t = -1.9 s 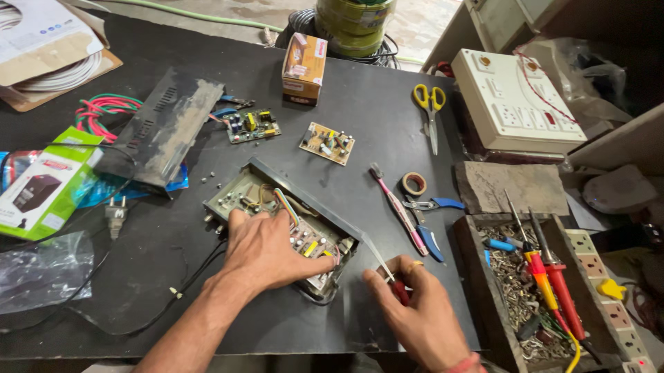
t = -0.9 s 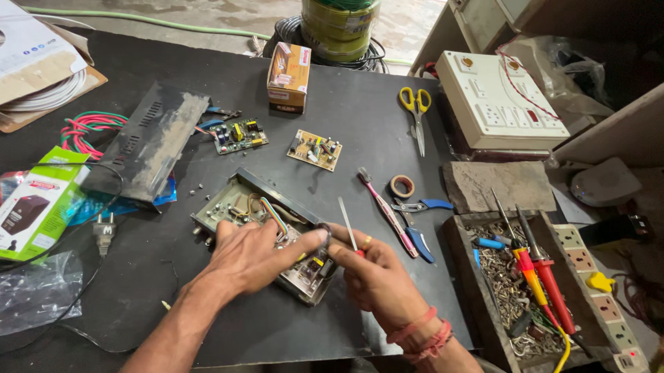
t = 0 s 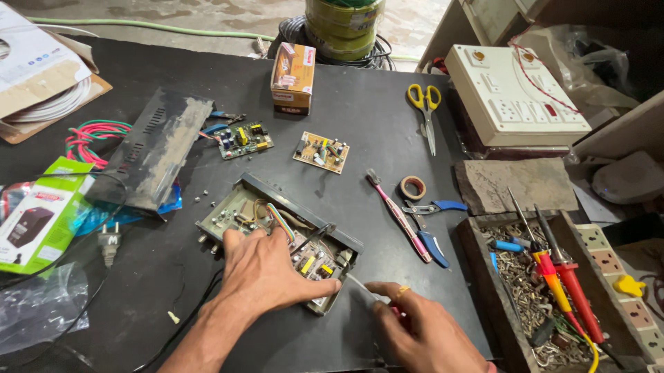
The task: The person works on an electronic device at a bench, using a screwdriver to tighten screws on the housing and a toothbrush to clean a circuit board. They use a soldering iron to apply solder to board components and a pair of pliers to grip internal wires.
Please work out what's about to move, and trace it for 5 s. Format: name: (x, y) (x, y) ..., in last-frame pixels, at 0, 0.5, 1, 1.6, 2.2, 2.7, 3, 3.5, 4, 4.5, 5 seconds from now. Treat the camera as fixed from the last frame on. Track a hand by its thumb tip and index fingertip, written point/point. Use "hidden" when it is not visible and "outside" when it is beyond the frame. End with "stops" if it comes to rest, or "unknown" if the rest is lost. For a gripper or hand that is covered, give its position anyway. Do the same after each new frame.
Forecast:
circuit board with ribbon cable: (313, 263) (313, 268) (314, 267) (315, 267) (313, 268) (312, 268) (312, 268) (313, 268) (313, 271) (313, 273) (312, 278)
red-handled screwdriver: (386, 304) (353, 283) (349, 283) (349, 281) (352, 282) (354, 283) (354, 282) (359, 282) (369, 294) (369, 296) (377, 300)
left hand: (334, 292)/(280, 246) (333, 289)/(280, 244) (334, 286)/(281, 243) (336, 289)/(280, 246) (332, 289)/(280, 255) (332, 290)/(280, 254) (329, 291)/(281, 256) (333, 291)/(279, 255) (331, 295)/(288, 258) stops
right hand: (383, 316)/(377, 298) (371, 320)/(360, 286) (372, 320)/(356, 286) (369, 318)/(356, 286) (365, 304)/(357, 289) (364, 302)/(360, 293) (367, 308)/(357, 287) (366, 303)/(362, 297) (371, 302)/(362, 289) (370, 306)/(363, 288) (375, 310)/(363, 290)

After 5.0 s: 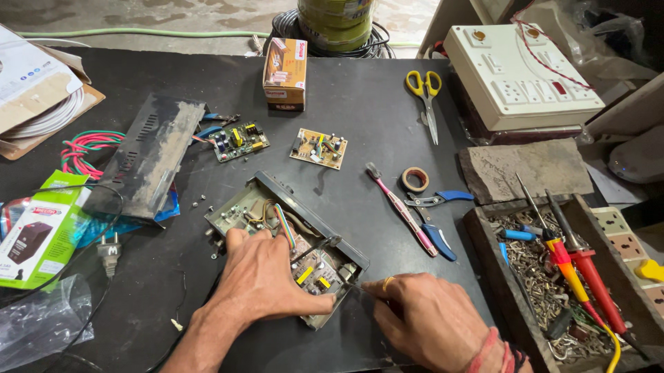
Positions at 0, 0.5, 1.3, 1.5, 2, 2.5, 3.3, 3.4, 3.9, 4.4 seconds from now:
circuit board with ribbon cable: (312, 277) (313, 278) (313, 279) (312, 278) (312, 283) (313, 282) (313, 280) (315, 278) (312, 282) (302, 286)
red-handled screwdriver: (380, 296) (378, 298) (391, 301) (392, 301) (389, 301) (381, 299) (411, 260) (398, 260) (373, 252) (343, 244)
left hand: (330, 300)/(289, 255) (325, 303)/(282, 260) (321, 309)/(286, 268) (327, 326)/(294, 247) (316, 326)/(282, 260) (315, 319)/(284, 252) (318, 319)/(285, 254) (318, 319)/(286, 254) (316, 322)/(286, 259) (314, 237)/(289, 236)
right hand: (377, 307)/(365, 287) (375, 314)/(361, 292) (385, 312)/(366, 293) (381, 310)/(360, 292) (379, 312)/(360, 298) (372, 313)/(363, 297) (409, 270)/(412, 264) (395, 269)/(407, 262) (324, 326)/(319, 271) (290, 332)/(314, 267)

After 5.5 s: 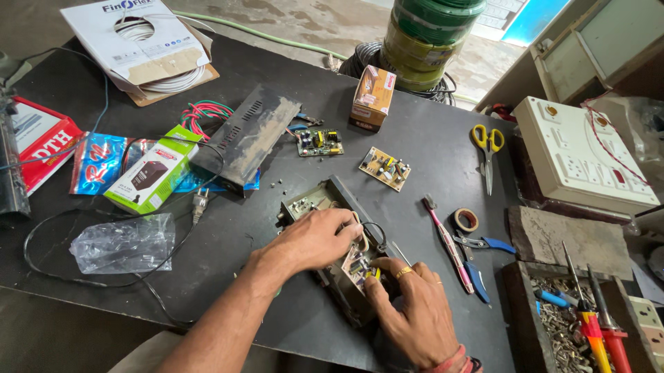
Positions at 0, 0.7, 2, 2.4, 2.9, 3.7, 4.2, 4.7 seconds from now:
open metal device housing: (342, 251) (337, 250) (361, 238) (365, 241) (370, 243) (366, 257) (366, 257) (343, 243)
circuit board with ribbon cable: (365, 265) (361, 276) (369, 294) (367, 297) (365, 302) (386, 270) (455, 275) (434, 246)
left hand: (359, 225)/(352, 225) (353, 222)/(343, 225) (360, 330)/(375, 267) (350, 328)/(374, 267) (337, 328)/(371, 277) (368, 308)/(389, 239) (374, 223)/(362, 211) (343, 329)/(391, 254)
right hand: (370, 283)/(377, 263) (355, 306)/(371, 259) (400, 296)/(391, 272) (402, 290)/(403, 258) (398, 285)/(402, 263) (402, 280)/(395, 250) (481, 264)/(456, 241) (457, 252)/(457, 242)

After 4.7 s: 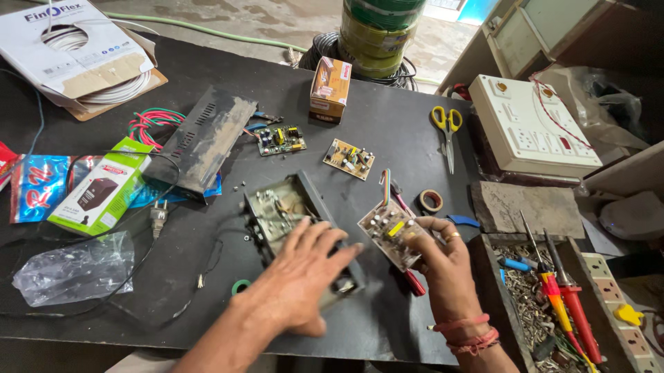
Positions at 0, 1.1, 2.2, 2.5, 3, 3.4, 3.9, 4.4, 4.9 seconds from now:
open metal device housing: (301, 240) (261, 213) stops
circuit board with ribbon cable: (396, 232) (331, 277) (334, 274) (332, 272) (333, 272) (337, 273) (344, 268) stops
red-handled screwdriver: (409, 276) (393, 259) (411, 249) (399, 253) (392, 234) stops
left hand: (312, 326)/(354, 245) (334, 257)/(324, 234) (319, 289)/(346, 223) (311, 297)/(334, 225) (310, 295)/(336, 221) (314, 295)/(342, 217) (312, 295)/(334, 223) stops
right hand: (418, 236)/(418, 226) (384, 262)/(400, 252) (405, 250)/(413, 244) (399, 265)/(408, 256) (361, 286)/(368, 266) (353, 298)/(355, 255) (363, 290)/(367, 251) (363, 291)/(365, 254) (360, 294)/(362, 250)

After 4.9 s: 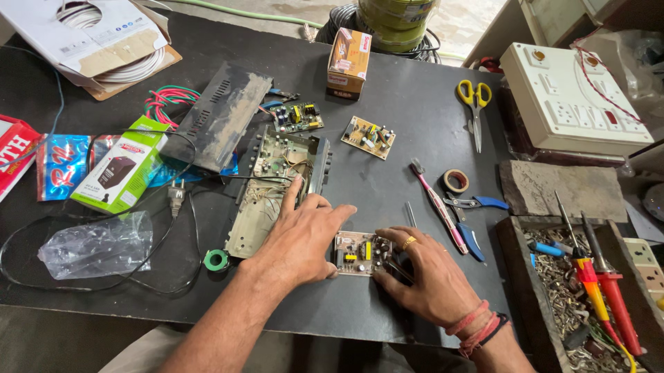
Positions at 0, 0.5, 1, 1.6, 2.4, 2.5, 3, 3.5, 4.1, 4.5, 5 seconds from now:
circuit board with ribbon cable: (362, 254) (363, 255) (364, 254) (365, 255) (370, 258) (371, 258) (375, 251) (382, 235) (376, 241) (374, 243) (371, 245)
left hand: (330, 275)/(352, 205) (331, 278)/(352, 206) (332, 278)/(352, 207) (332, 278)/(352, 208) (339, 283)/(350, 220) (341, 286)/(350, 223) (350, 277)/(356, 221) (372, 231)/(362, 216) (363, 207)/(364, 209) (355, 204)/(362, 208) (354, 206)/(363, 211)
right hand: (378, 278)/(380, 234) (375, 281)/(378, 231) (374, 280)/(376, 230) (376, 281)/(377, 229) (372, 288)/(376, 232) (372, 287)/(375, 235) (377, 278)/(378, 231) (399, 238)/(396, 219) (401, 236)/(378, 234) (398, 245)/(379, 237) (395, 249)/(374, 236)

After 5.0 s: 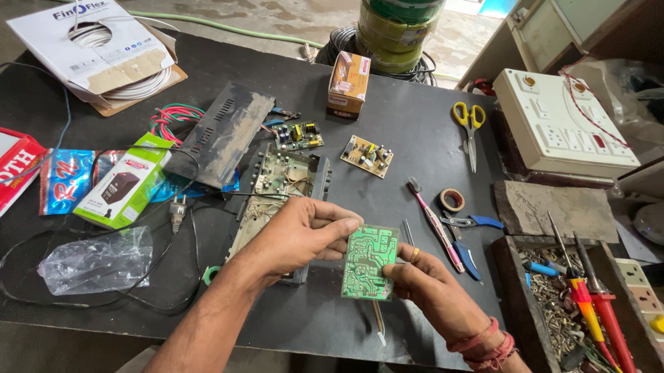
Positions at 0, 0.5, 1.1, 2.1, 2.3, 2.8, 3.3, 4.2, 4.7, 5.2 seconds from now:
circuit board with ribbon cable: (369, 262) (366, 262) (364, 264) (361, 266) (359, 267) (358, 267) (355, 266) (393, 221) stops
right hand: (393, 266)/(373, 253) (394, 263)/(374, 253) (392, 267)/(370, 249) (387, 272)/(365, 250) (386, 271)/(365, 251) (384, 272)/(363, 251) (381, 274)/(361, 254) (403, 241)/(392, 230) stops

